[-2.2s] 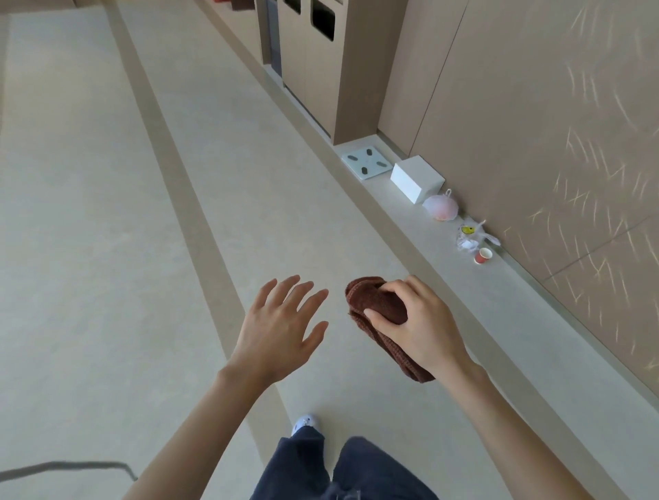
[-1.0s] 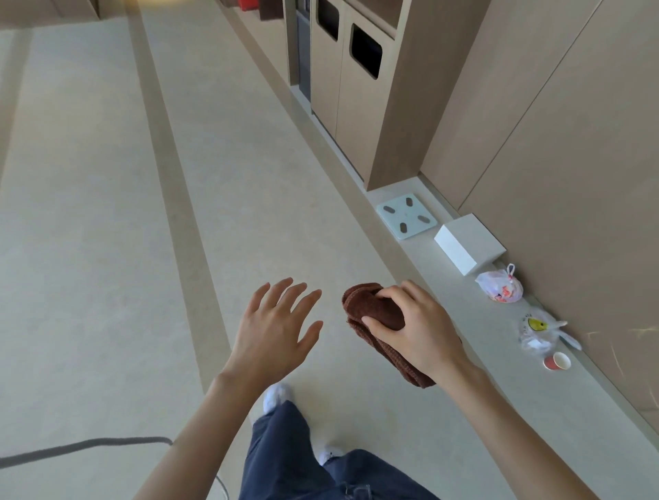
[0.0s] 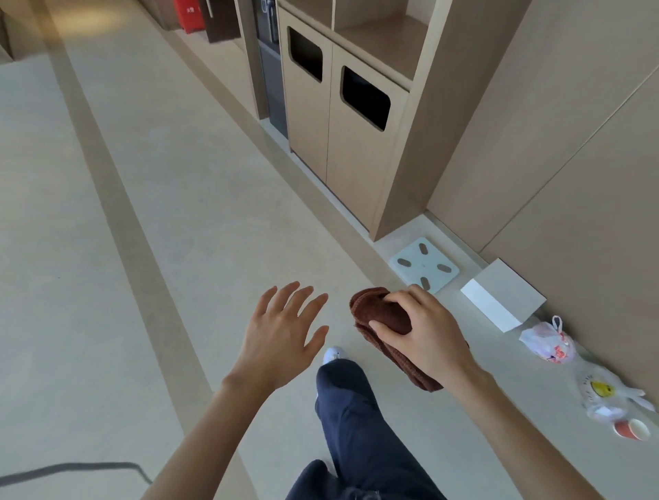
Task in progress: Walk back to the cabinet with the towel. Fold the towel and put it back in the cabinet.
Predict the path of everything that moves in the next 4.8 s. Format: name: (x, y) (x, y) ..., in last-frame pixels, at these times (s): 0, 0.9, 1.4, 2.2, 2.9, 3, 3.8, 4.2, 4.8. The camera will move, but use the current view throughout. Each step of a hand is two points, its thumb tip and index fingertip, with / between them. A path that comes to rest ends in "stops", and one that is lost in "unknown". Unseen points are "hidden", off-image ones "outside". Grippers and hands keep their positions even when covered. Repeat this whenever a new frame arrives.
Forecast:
brown towel: (393, 335) (337, 128) (331, 79) (378, 51) (397, 52) (398, 54) (394, 52) (391, 45) (391, 38)
left hand: (321, 329)/(319, 299) (297, 125)/(300, 113) (293, 74)/(300, 67) (352, 46)/(359, 37) (366, 58)/(376, 52) (369, 57)/(381, 51) (377, 58)/(390, 55) (367, 49)/(383, 40) (389, 25)/(395, 23)
right hand: (373, 324)/(384, 304) (325, 118)/(336, 117) (323, 71)/(336, 70) (373, 44)/(383, 44) (401, 51)/(408, 48) (402, 57)/(409, 54) (408, 60)/(407, 50) (395, 56)/(398, 50) (407, 36)/(410, 31)

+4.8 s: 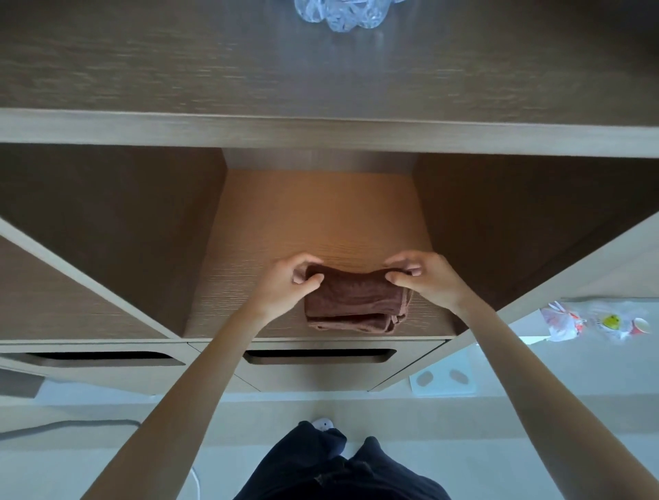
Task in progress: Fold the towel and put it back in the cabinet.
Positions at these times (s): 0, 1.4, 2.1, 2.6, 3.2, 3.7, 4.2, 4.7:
brown towel: (357, 299) (355, 290) (357, 279) (355, 279) (356, 261) (357, 258) (356, 270) (356, 264)
left hand: (322, 274)/(325, 261) (342, 312)/(344, 292) (328, 250)/(341, 238) (335, 313)/(339, 286) (322, 296)/(326, 291) (332, 307)/(335, 288) (322, 299)/(334, 293) (320, 285)/(327, 275)
right hand: (386, 277)/(380, 265) (371, 313)/(360, 293) (398, 242)/(386, 239) (384, 307)/(379, 295) (385, 301)/(381, 293) (393, 283)/(387, 274) (379, 309)/(371, 300) (377, 301)/(383, 283)

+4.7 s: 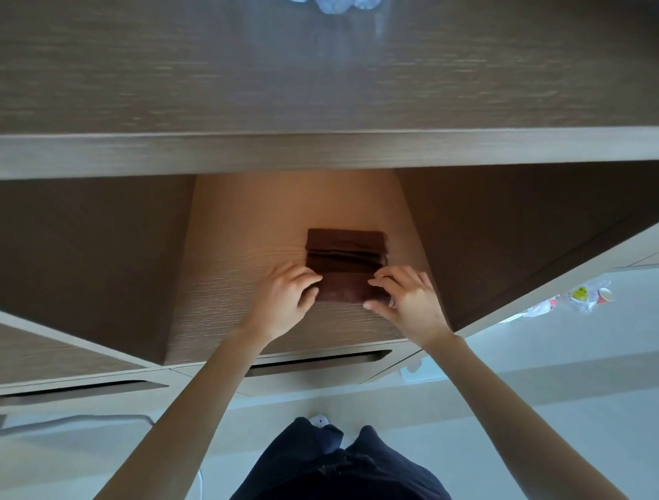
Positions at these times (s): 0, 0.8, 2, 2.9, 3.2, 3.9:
brown towel: (346, 266) (347, 281) (349, 262) (377, 228) (375, 214) (368, 172)
left hand: (310, 292)/(316, 280) (324, 301)/(318, 277) (322, 275)/(331, 245) (345, 255)/(352, 233) (354, 252)/(352, 228) (355, 207)/(349, 184)
right hand: (371, 303)/(377, 284) (379, 285)/(380, 279) (377, 272)/(376, 243) (413, 264)/(399, 238) (384, 241)/(389, 218) (373, 199)/(383, 175)

